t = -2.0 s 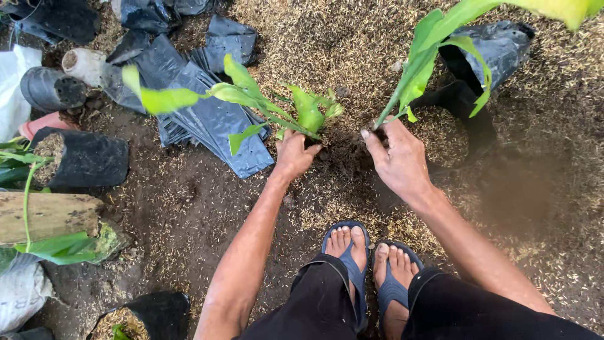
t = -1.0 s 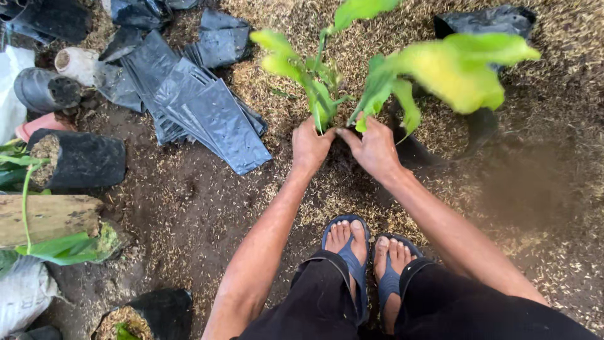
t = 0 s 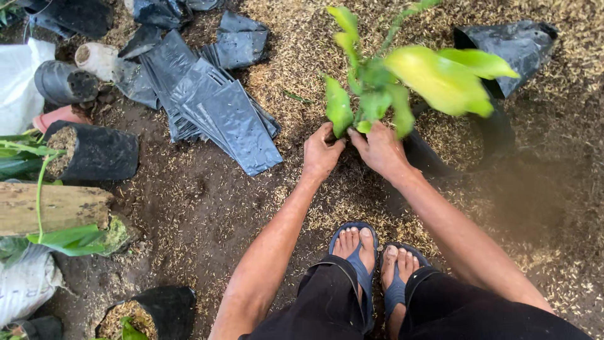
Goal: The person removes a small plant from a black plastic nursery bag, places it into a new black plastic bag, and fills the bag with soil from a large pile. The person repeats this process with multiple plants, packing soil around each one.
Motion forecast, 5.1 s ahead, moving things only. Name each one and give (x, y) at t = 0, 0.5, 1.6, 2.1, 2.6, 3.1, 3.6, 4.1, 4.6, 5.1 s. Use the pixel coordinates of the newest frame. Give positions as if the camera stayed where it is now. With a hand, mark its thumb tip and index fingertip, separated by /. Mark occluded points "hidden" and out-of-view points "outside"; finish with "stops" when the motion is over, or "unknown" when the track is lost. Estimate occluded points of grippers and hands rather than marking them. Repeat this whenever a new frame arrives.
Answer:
green leafy plant with root ball: (373, 90) (407, 94) (379, 91) (391, 91) (389, 93) (440, 56) (322, 26) (491, 9) (581, 43) (542, 71)
left hand: (344, 141)/(341, 123) (308, 127)/(298, 115) (345, 140)/(337, 127) (343, 160)/(318, 127) (347, 166)/(316, 131) (296, 135)/(287, 119) (299, 151)/(297, 153) (354, 129)/(349, 116) (374, 123)/(370, 110) (375, 114)/(372, 103)
right hand: (352, 133)/(360, 128) (365, 132)/(373, 122) (352, 132)/(358, 123) (344, 152)/(361, 120) (352, 145)/(364, 126) (425, 84)/(431, 78) outside (382, 264)/(390, 244) outside/(600, 67) (529, 99)/(525, 94)

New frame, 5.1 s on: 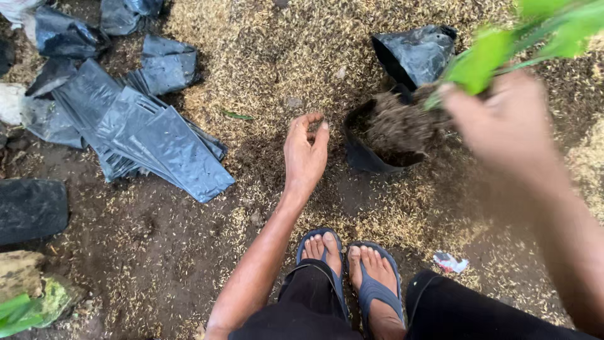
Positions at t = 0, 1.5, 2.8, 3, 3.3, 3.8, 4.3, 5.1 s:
green leafy plant with root ball: (458, 76) (481, 108) (416, 85) (414, 94) (392, 84) (431, 107) (399, 114) (393, 108)
open black plastic nursery bag: (382, 140) (392, 140) (409, 145) stops
crumpled black plastic nursery bag: (415, 55) (415, 55) (415, 55) (415, 55) (415, 55) (443, 50) (185, 35) (168, 17)
left hand: (324, 127)/(319, 117) (357, 116)/(390, 93) (393, 133)/(392, 101) (393, 133)/(394, 104) (389, 127)/(388, 97) (404, 134)/(400, 108) (385, 134)/(390, 113) (384, 134)/(387, 116)
right hand: (452, 100)/(448, 96) (427, 147)/(435, 132) (403, 137)/(406, 110) (397, 137)/(402, 112) (420, 113)/(424, 90) (425, 30)/(433, 6) (385, 32)/outside (480, 83)/(462, 77)

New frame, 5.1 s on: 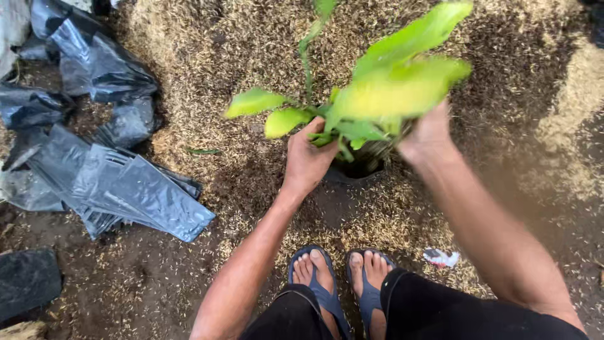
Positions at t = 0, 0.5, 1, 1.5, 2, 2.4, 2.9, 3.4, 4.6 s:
green leafy plant with root ball: (344, 113) (338, 115) (341, 113) (377, 126) (398, 149) (397, 161) (366, 126) (337, 89) (342, 89)
left hand: (342, 141)/(341, 122) (339, 139)/(338, 120) (343, 142)/(337, 121) (353, 145)/(348, 121) (360, 154)/(356, 128) (357, 161)/(352, 134) (347, 140)/(345, 132) (343, 126)/(338, 110) (345, 156)/(313, 96)
right hand: (417, 74)/(401, 70) (388, 108)/(378, 92) (378, 146)/(387, 139) (363, 116)/(352, 86) (368, 74)/(364, 50) (321, 121)/(319, 106) (358, 76)/(354, 50) (388, 116)/(374, 97) (368, 140)/(373, 121)

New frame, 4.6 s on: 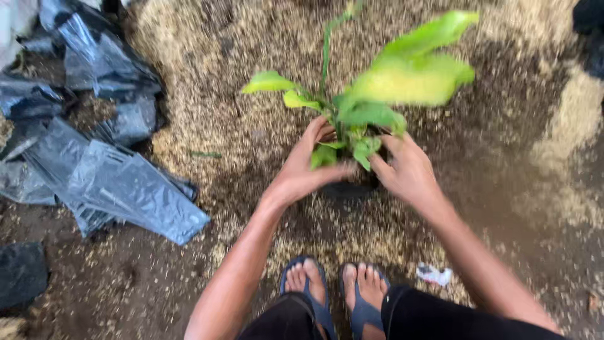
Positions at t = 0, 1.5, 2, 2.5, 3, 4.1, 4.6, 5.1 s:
green leafy plant with root ball: (354, 109) (328, 121) (319, 112) (313, 107) (314, 112) (342, 103) (341, 115) (307, 156)
open black plastic nursery bag: (349, 168) (349, 168) (349, 168) (349, 168) (349, 168) (335, 145) (340, 160) (340, 160)
left hand: (353, 171)/(325, 112) (333, 167)/(332, 129) (341, 149)/(330, 136) (330, 149)/(326, 133) (333, 156)/(327, 144) (298, 159)/(292, 164) (289, 150)/(286, 141) (276, 123)/(318, 130)
right hand: (374, 158)/(379, 141) (360, 108)/(381, 84) (416, 82)/(405, 90) (386, 149)/(382, 118) (359, 192)/(346, 173) (377, 136)/(383, 153) (383, 121)/(377, 115) (368, 131)/(369, 123)

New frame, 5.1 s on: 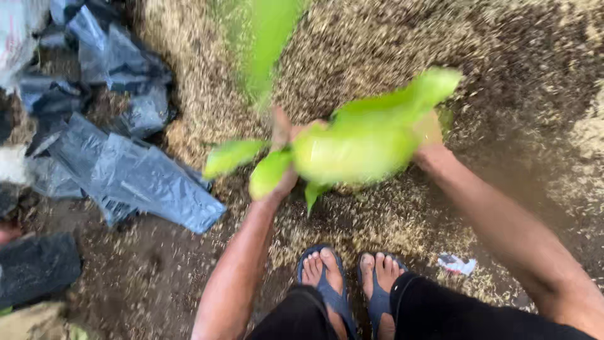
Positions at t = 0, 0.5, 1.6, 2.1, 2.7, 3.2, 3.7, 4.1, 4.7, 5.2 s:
green leafy plant with root ball: (316, 151) (289, 175) (318, 153) (331, 144) (328, 132) (334, 122) (333, 138) (330, 143) (328, 131) (323, 128)
open black plastic nursery bag: (344, 175) (344, 175) (343, 172) (345, 163) (343, 154) (336, 144) (340, 151) (335, 156) (339, 151) (341, 158)
left hand: (278, 123)/(325, 124) (262, 144)/(316, 159) (294, 175)/(295, 175) (309, 184)/(311, 181) (308, 157)/(303, 149) (308, 171)/(303, 181) (333, 188)/(329, 191) (325, 198)/(326, 204) (331, 196)/(332, 182) (336, 187)/(341, 192)
right hand: (384, 119)/(385, 110) (334, 109)/(328, 118) (375, 133)/(373, 113) (382, 154)/(377, 141) (379, 145)/(387, 149) (363, 117)/(376, 131) (374, 196)/(366, 177) (354, 211)/(358, 202) (357, 124)/(376, 129) (377, 157)/(375, 140)

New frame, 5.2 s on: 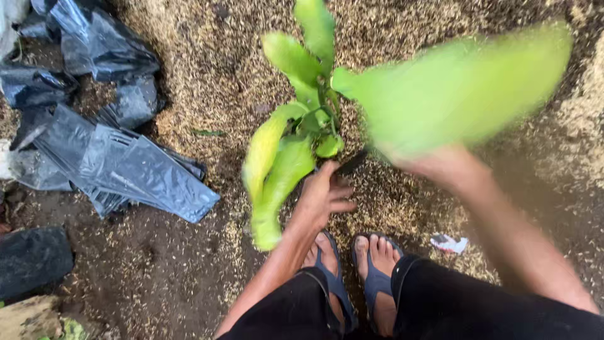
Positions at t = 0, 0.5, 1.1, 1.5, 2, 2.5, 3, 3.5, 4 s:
green leafy plant with root ball: (316, 109) (297, 107) (309, 103) (315, 92) (296, 117) (302, 100) (295, 105) (300, 92) (307, 139)
open black plastic nursery bag: (335, 134) (333, 129) (337, 134) (341, 141) (342, 146) (340, 137) (343, 145) (339, 138) (338, 128)
left hand: (331, 167)/(336, 173) (332, 165)/(341, 171) (324, 167)/(332, 170) (305, 153)/(305, 158) (343, 166)/(350, 171) (340, 169)/(344, 177) (335, 175)/(339, 189) (326, 169)/(331, 182) (318, 168)/(317, 165)
right hand: (371, 130)/(369, 114) (377, 163)/(355, 156) (366, 110)/(361, 91) (372, 107)/(386, 125) (377, 168)/(364, 151) (384, 170)/(379, 168) (383, 136)/(375, 126) (355, 114)/(374, 107) (379, 140)/(385, 131)

